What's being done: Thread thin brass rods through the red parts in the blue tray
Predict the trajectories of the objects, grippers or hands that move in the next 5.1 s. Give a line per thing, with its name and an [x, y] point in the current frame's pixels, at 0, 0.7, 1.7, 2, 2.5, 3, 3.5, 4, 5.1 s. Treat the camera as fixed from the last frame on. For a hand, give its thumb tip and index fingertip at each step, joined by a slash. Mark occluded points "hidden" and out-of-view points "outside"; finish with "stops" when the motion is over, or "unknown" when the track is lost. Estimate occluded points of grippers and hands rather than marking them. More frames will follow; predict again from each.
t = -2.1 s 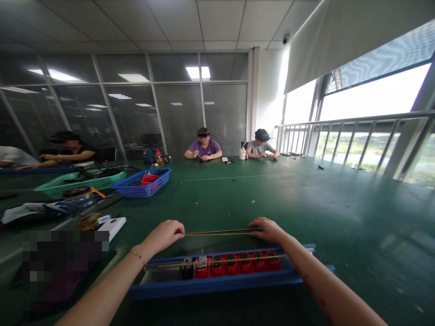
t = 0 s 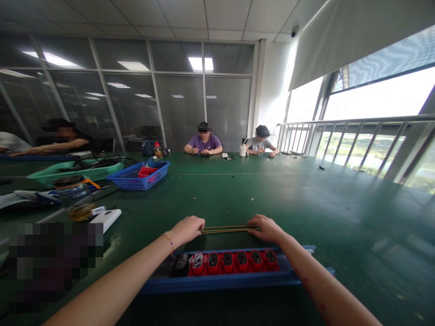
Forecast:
thin brass rod: [228, 227] [222, 228] [224, 250] [224, 252] [226, 253] [242, 230] [221, 226] [216, 228] [224, 228]
thin brass rod: [228, 229] [222, 229] [224, 252] [224, 255] [226, 256] [230, 256] [230, 256] [227, 254] [224, 231]
thin brass rod: [228, 232] [222, 229] [224, 255] [223, 257] [225, 259] [225, 258] [225, 258] [225, 258] [217, 260]
left hand: [200, 233]/[202, 233] [185, 231]/[189, 233] [184, 252]/[183, 250] [183, 250]/[183, 250] [184, 252]/[183, 257] [183, 252]/[185, 243] [180, 253]/[179, 261] [178, 254]/[179, 259] [189, 231]/[192, 227]
right hand: [251, 231]/[248, 226] [257, 227]/[252, 225] [268, 246]/[267, 249] [266, 247]/[271, 251] [269, 249]/[278, 261] [289, 222]/[294, 237] [256, 222]/[259, 226] [255, 227]/[251, 226] [280, 259]/[277, 252]

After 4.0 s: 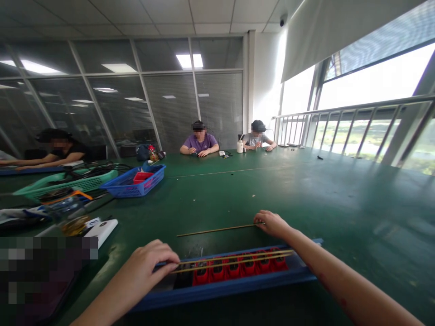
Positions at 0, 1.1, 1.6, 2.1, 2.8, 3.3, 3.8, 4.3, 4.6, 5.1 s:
thin brass rod: [219, 230] [227, 229] [227, 229] [227, 229] [223, 229] [223, 230] [226, 223] [230, 251] [229, 255] [230, 259]
thin brass rod: [232, 258] [227, 232] [227, 231] [227, 231] [224, 230] [223, 231] [226, 224] [231, 252] [230, 257] [232, 261]
thin brass rod: [230, 264] [222, 266] [235, 258] [242, 232] [224, 231] [223, 232] [227, 225] [231, 254] [230, 259] [232, 263]
left hand: [179, 264]/[181, 268] [191, 235]/[193, 231] [190, 235]/[192, 236] [190, 231]/[191, 235] [189, 236]/[192, 236] [186, 234]/[191, 238] [184, 228]/[189, 229] [185, 262]/[190, 247] [185, 255]/[187, 253] [187, 261]/[187, 259]
right hand: [259, 225]/[255, 224] [288, 259]/[285, 250] [300, 241]/[306, 255] [289, 228]/[291, 234] [262, 223]/[256, 220] [260, 224]/[254, 224] [269, 223]/[265, 223] [279, 250]/[276, 243] [273, 247]/[276, 249] [275, 250]/[277, 252]

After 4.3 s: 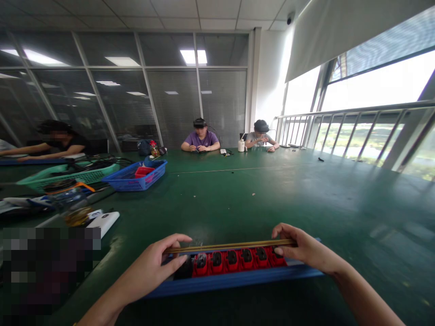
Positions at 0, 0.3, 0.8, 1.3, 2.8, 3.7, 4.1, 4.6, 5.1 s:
thin brass rod: [230, 244] [228, 249] [229, 252] [230, 252] [215, 225] stops
thin brass rod: [230, 246] [229, 251] [231, 255] [233, 255] [232, 255] [221, 227] [217, 227] stops
thin brass rod: [230, 248] [229, 252] [231, 256] [233, 258] [225, 258] [225, 258] [225, 258] [228, 257] [220, 226]
left hand: [185, 254]/[190, 241] [186, 247]/[188, 246] [187, 253]/[187, 251] [188, 255]/[189, 254] [177, 256]/[181, 257] [185, 230]/[185, 233] [186, 227]/[186, 229] [179, 263]/[185, 265] [169, 232]/[172, 235]
right hand: [277, 246]/[274, 240] [271, 243]/[273, 245] [273, 246]/[274, 248] [277, 245]/[286, 256] [259, 221]/[253, 225] [257, 219]/[254, 216] [255, 221]/[251, 223] [257, 222]/[251, 223] [258, 217]/[251, 216]

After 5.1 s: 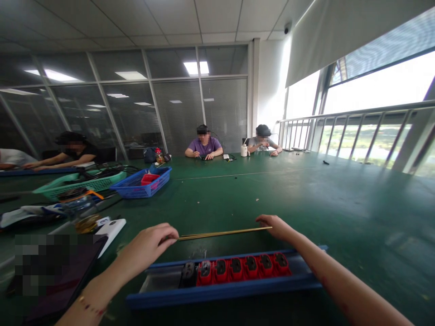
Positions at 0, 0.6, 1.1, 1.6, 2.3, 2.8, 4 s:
thin brass rod: [219, 234] [222, 234] [224, 228] [231, 246] [230, 259] [232, 259] [227, 236]
thin brass rod: [219, 235] [222, 235] [225, 229] [232, 249] [232, 263] [234, 262] [239, 262]
thin brass rod: [224, 233] [222, 237] [225, 230] [232, 252] [230, 265] stops
left hand: [174, 239]/[177, 242] [184, 237]/[191, 236] [184, 236]/[187, 238] [188, 247]/[190, 245] [191, 259]/[190, 264] [192, 259]/[191, 266] [192, 261]/[188, 263]
right hand: [262, 223]/[255, 223] [261, 230]/[257, 232] [266, 227]/[261, 227] [276, 247]/[270, 236] [274, 253]/[274, 253] [278, 251]/[277, 254] [263, 231]/[263, 234]

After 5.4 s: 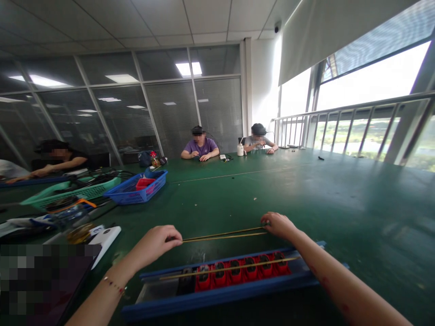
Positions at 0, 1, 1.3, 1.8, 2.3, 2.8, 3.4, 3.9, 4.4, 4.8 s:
thin brass rod: [222, 234] [226, 232] [226, 232] [226, 232] [224, 233] [223, 234] [223, 231] [228, 253] [227, 261] [227, 262]
thin brass rod: [222, 237] [226, 234] [226, 234] [226, 234] [224, 235] [223, 235] [224, 232] [228, 254] [227, 264] [228, 264]
thin brass rod: [228, 269] [228, 269] [219, 270] [238, 234] [221, 238] [221, 237] [222, 232] [225, 256] [223, 267] [222, 268]
left hand: [182, 241]/[181, 245] [192, 240]/[193, 241] [191, 240]/[193, 241] [192, 237]/[193, 242] [191, 235]/[190, 239] [193, 241]/[195, 240] [185, 237]/[191, 238] [183, 262]/[191, 248] [186, 262]/[189, 256] [185, 262]/[188, 266]
right hand: [267, 227]/[262, 224] [270, 230]/[272, 234] [279, 258]/[288, 260] [292, 223]/[294, 232] [260, 226]/[260, 230] [255, 227]/[252, 229] [259, 230]/[254, 230] [272, 251]/[267, 243] [268, 250]/[265, 252] [268, 251]/[268, 252]

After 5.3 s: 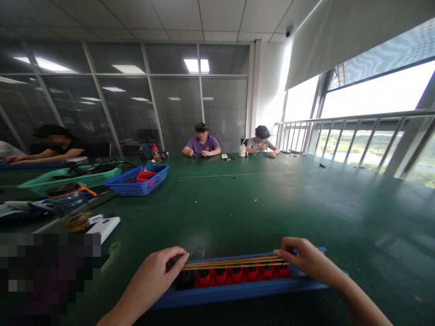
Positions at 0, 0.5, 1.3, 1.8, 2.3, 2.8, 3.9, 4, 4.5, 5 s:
thin brass rod: [233, 261] [245, 234] [218, 236] [226, 235] [226, 235] [226, 235] [224, 235] [223, 235] [221, 237] [223, 232]
thin brass rod: [233, 264] [238, 261] [235, 261] [233, 242] [227, 237] [226, 237] [224, 237] [223, 236] [221, 238] [223, 233]
thin brass rod: [233, 267] [232, 265] [232, 265] [232, 265] [228, 263] [218, 263] [224, 238] [223, 238] [221, 238] [224, 233]
left hand: [187, 255]/[189, 260] [186, 254]/[187, 248] [180, 265]/[180, 270] [184, 239]/[184, 243] [187, 242]/[189, 241] [185, 242]/[188, 240] [187, 242]/[191, 240] [187, 242]/[191, 241] [184, 242]/[188, 242] [181, 240]/[185, 240]
right hand: [276, 251]/[286, 261] [289, 221]/[295, 233] [261, 232]/[259, 234] [277, 212]/[273, 212] [291, 263]/[285, 255] [285, 255]/[279, 261] [262, 232]/[261, 229] [262, 232]/[260, 228] [261, 233]/[254, 232] [266, 232]/[262, 233]

